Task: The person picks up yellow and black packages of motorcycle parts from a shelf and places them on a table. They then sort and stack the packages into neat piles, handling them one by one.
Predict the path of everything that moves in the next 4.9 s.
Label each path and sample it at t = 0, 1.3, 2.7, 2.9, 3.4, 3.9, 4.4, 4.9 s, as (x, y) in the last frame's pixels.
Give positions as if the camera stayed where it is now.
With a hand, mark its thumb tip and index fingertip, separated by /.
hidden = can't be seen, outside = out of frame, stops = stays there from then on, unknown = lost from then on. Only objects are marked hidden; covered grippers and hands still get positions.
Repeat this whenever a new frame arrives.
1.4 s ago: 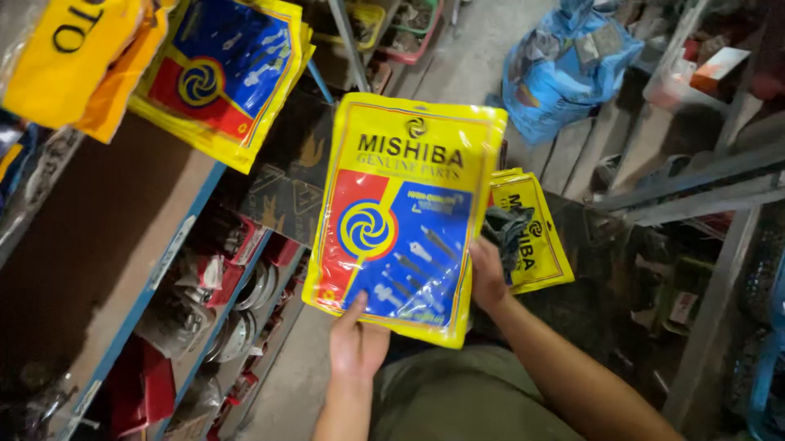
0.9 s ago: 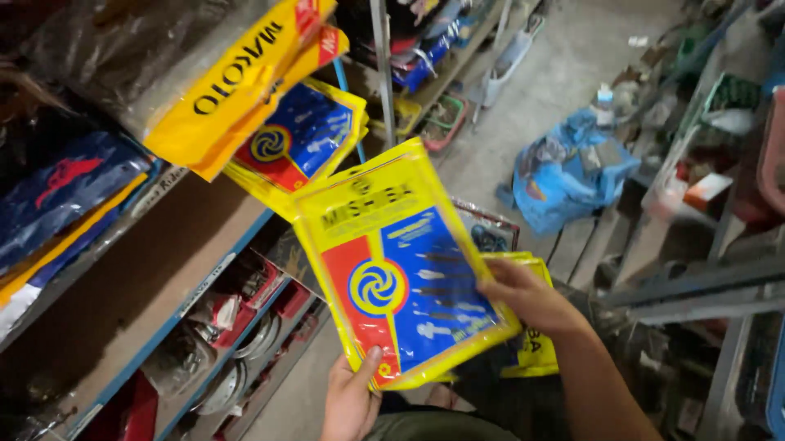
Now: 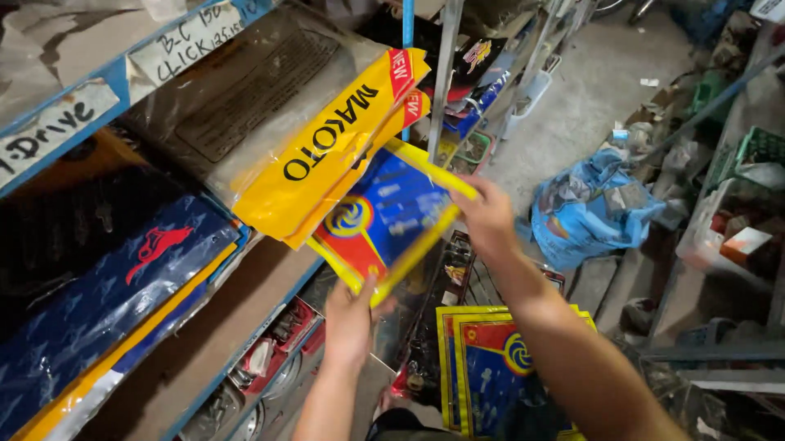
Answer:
yellow Mishiba parts package: (374, 214) (371, 210) (359, 211) stops
stack of yellow Makoto packages: (300, 129) (300, 129) (284, 123) (284, 118) (279, 138) (282, 134) (283, 132) (285, 123)
left hand: (371, 277)/(373, 269) (353, 256)/(337, 252) (277, 166)/(281, 145) (289, 182)/(289, 163) (294, 192)/(289, 173) (294, 180)/(293, 179) (308, 207)/(296, 188) (294, 207)/(293, 170)
right hand: (458, 196)/(459, 181) (410, 177)/(413, 165) (357, 116)/(337, 105) (361, 119)/(350, 110) (347, 121)/(337, 113) (349, 119)/(337, 110) (379, 146)/(363, 125) (362, 133)/(346, 119)

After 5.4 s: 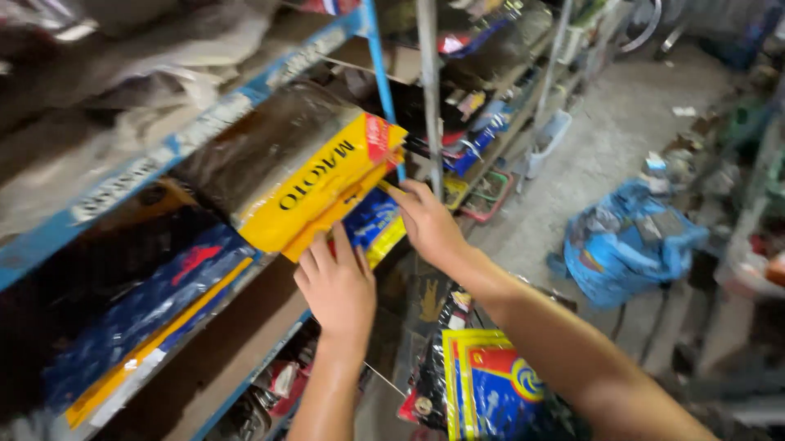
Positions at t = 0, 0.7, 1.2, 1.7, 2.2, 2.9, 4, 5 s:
yellow Mishiba parts package: (505, 386) (505, 386) (623, 333) (593, 285) (606, 289) (632, 356) (678, 342) outside
dark grey wiping cloth: (552, 419) (566, 374) (529, 371) (517, 326) (540, 383) (529, 389) (526, 378) outside
left hand: (359, 249)/(338, 222) (507, 375)/(502, 335) (489, 375)/(490, 325) (485, 353)/(495, 309) (495, 331)/(490, 305) (497, 377)/(473, 334) (526, 360)/(524, 335) (523, 345)/(526, 324)
right hand: (403, 205)/(388, 189) (529, 359)/(544, 336) (504, 347)/(507, 325) (503, 301)/(510, 290) (556, 362)/(575, 355) (516, 364)/(528, 341) (526, 366)/(545, 344) (602, 385)/(610, 375)

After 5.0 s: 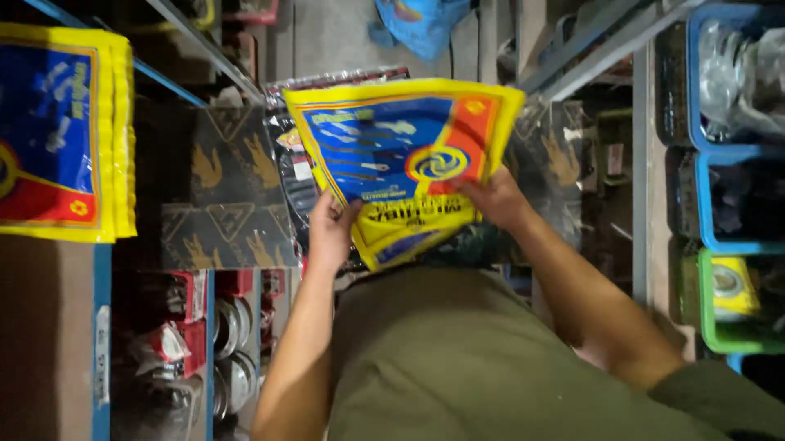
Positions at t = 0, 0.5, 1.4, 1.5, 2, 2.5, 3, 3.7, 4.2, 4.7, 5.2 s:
yellow Mishiba parts package: (402, 157) (445, 207) (495, 209) (485, 208) (501, 277) (500, 296) (521, 294) (394, 116) (386, 163) (381, 188) (387, 186)
dark grey wiping cloth: (469, 249) (469, 249) (469, 249) (469, 249) (469, 249) (469, 249) (469, 249) (469, 249) (444, 220) (397, 210) (391, 205)
left hand: (365, 201)/(357, 180) (367, 209)/(375, 193) (362, 214)/(374, 198) (372, 214)/(376, 190) (366, 219)/(385, 197) (358, 239)/(382, 202) (373, 235)/(388, 209) (369, 198)/(356, 193) (352, 212)/(340, 199) (356, 229)/(335, 203) (359, 230)/(355, 189)
right hand: (447, 190)/(452, 174) (477, 209)/(464, 182) (488, 211)/(471, 171) (487, 197)/(477, 169) (515, 186)/(510, 192) (554, 202)/(509, 188) (543, 213)/(518, 188) (464, 195)/(478, 180) (452, 205)/(448, 182) (396, 155)/(399, 123) (375, 177)/(374, 151)

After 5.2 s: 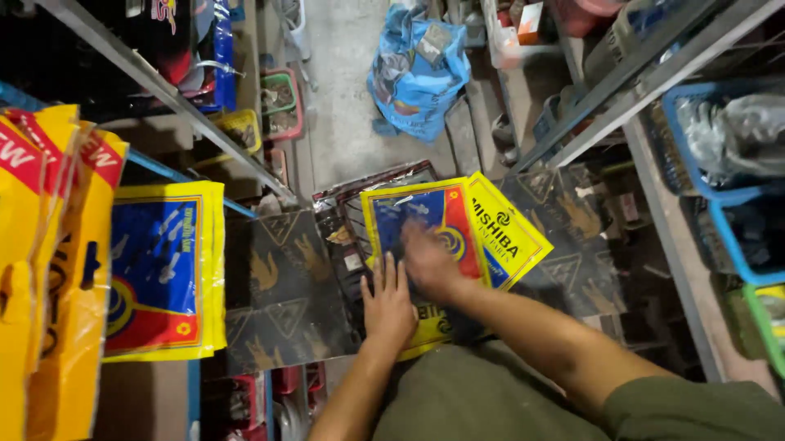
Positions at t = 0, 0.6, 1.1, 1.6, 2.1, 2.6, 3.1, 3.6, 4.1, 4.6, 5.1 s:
yellow Mishiba parts package: (427, 257) (443, 252) (441, 247) (445, 227) (452, 242) (434, 250) (435, 256) (442, 253) (422, 255) (421, 224) (394, 264)
dark grey wiping cloth: (439, 276) (459, 227) (451, 214) (472, 280) (445, 242) (393, 260) (392, 273) (434, 269) (447, 224) (437, 243) (426, 266)
left hand: (407, 302)/(398, 265) (449, 303)/(428, 274) (444, 292)/(424, 267) (418, 229)/(399, 199) (404, 230)/(392, 243) (385, 293)/(385, 292) (388, 299)/(388, 293) (390, 286)/(394, 283) (394, 286)/(404, 300) (459, 313)/(441, 277) (453, 334)/(444, 305)
right hand: (413, 250)/(409, 227) (407, 206)/(403, 191) (417, 178)/(418, 173) (451, 260)/(450, 236) (415, 234)/(419, 213) (374, 252)/(367, 237) (366, 270)/(356, 254) (411, 266)/(410, 245) (436, 232)/(438, 228) (441, 183)/(429, 197) (393, 292)/(367, 281)

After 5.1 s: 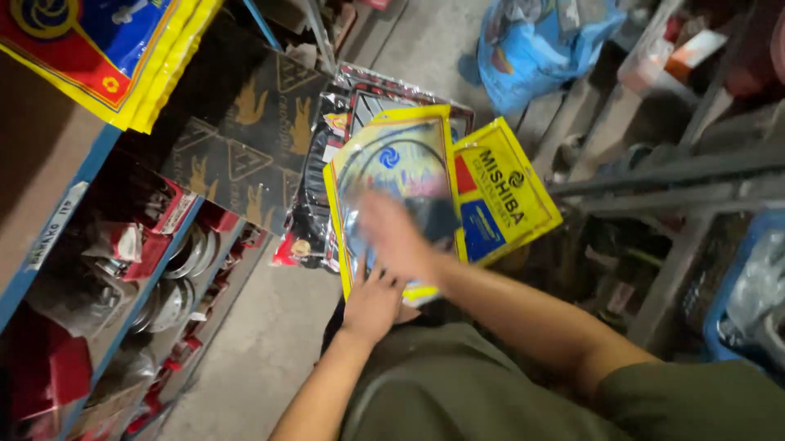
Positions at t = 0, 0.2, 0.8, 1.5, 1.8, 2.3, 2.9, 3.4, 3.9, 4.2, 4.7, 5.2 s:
yellow Mishiba parts package: (395, 202) (405, 203) (393, 208) (409, 188) (439, 164) (416, 194) (413, 196) (413, 193) (418, 186) (420, 198) stops
dark grey wiping cloth: (420, 220) (425, 202) (422, 155) (438, 229) (457, 204) (382, 217) (378, 192) (392, 205) (423, 232) (472, 233) (432, 169) (476, 194)
left hand: (397, 297)/(409, 269) (401, 295)/(420, 266) (392, 296)/(412, 265) (410, 298)/(416, 263) (422, 264)/(437, 243) (347, 226)/(349, 218) (390, 250)/(366, 220) (384, 250)/(365, 214) (387, 248)/(368, 203) (393, 260)/(371, 212) stops
right hand: (375, 223)/(360, 195) (375, 206)/(358, 192) (400, 152)/(405, 127) (427, 217)/(435, 193) (456, 215)/(450, 203) (379, 216)/(373, 194) (360, 189)/(353, 175) (373, 205)/(364, 181) (397, 233)/(397, 205) (447, 230)/(458, 206) (413, 167)/(418, 142) (453, 186)/(463, 160)

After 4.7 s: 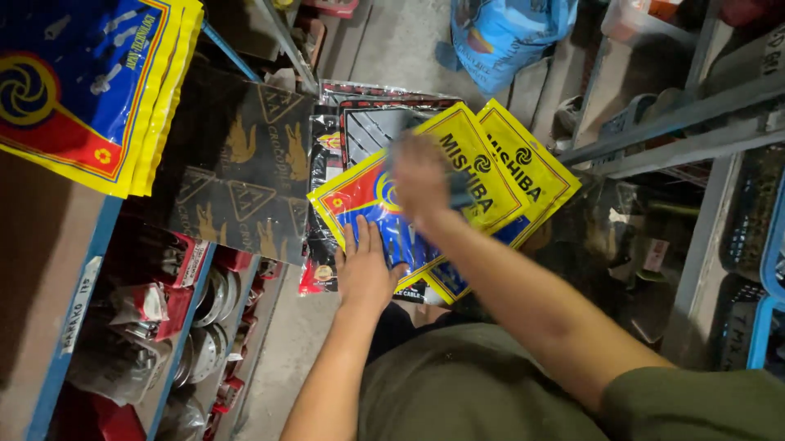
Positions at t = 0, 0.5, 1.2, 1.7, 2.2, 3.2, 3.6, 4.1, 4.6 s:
yellow Mishiba parts package: (417, 202) (419, 203) (415, 197) (411, 195) (413, 213) (329, 217) (182, 184) (160, 145) (190, 144)
dark grey wiping cloth: (420, 169) (469, 183) (437, 236) (372, 193) (441, 259) (471, 293) stops
left hand: (405, 269)/(371, 226) (407, 271)/(373, 229) (404, 271)/(370, 226) (398, 267)/(371, 238) (392, 229)/(364, 200) (279, 259)/(273, 243) (157, 272)/(160, 245) (137, 227)/(126, 222) (176, 227)/(160, 221)
right hand: (401, 170)/(400, 146) (445, 180)/(449, 151) (418, 239)/(411, 210) (357, 197)/(341, 182) (433, 234)/(434, 208) (433, 226)/(414, 223) (293, 149)/(283, 127) (240, 76)/(230, 52) (242, 87)/(238, 72)

